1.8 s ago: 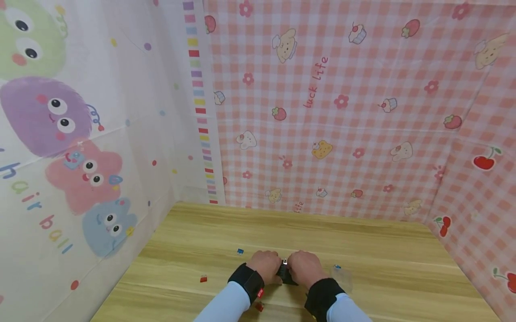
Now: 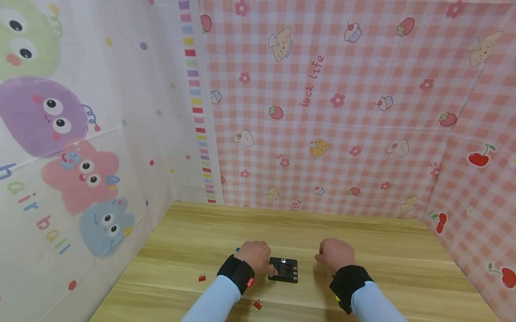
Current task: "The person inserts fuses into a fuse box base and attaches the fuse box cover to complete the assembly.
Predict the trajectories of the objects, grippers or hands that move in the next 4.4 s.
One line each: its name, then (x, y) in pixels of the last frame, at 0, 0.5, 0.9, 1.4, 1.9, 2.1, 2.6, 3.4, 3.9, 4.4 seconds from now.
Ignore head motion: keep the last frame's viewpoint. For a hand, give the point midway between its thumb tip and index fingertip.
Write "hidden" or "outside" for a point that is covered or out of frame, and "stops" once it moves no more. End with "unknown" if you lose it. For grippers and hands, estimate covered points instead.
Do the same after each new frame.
blue blade fuse: (335, 264) (335, 264) (335, 264) hidden hidden hidden hidden hidden (326, 259) (323, 257)
right hand: (315, 253) (334, 254) (333, 256) (334, 258) (330, 259) (330, 259) (331, 258) (328, 256) (324, 254) (321, 253)

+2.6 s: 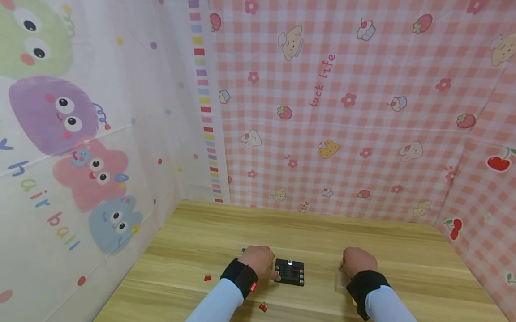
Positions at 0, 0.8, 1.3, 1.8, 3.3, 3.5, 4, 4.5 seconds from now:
blue blade fuse: hidden hidden (334, 263) (331, 260) (319, 259) (318, 260) (315, 260) (312, 261)
left hand: (271, 270) (273, 271) (275, 269) (275, 269) (275, 270) (277, 269) (280, 266) (282, 265)
right hand: (339, 262) (336, 259) (332, 257) (329, 257) (316, 253) (315, 254) (313, 257) (309, 256)

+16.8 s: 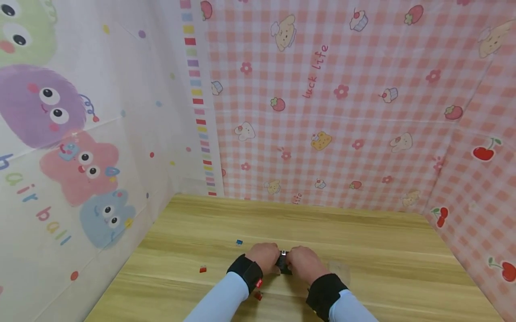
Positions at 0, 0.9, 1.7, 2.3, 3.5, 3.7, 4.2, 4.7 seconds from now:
left hand: (275, 262) (275, 261) (276, 261) (271, 258) (259, 245) (256, 243) (246, 240) (238, 240)

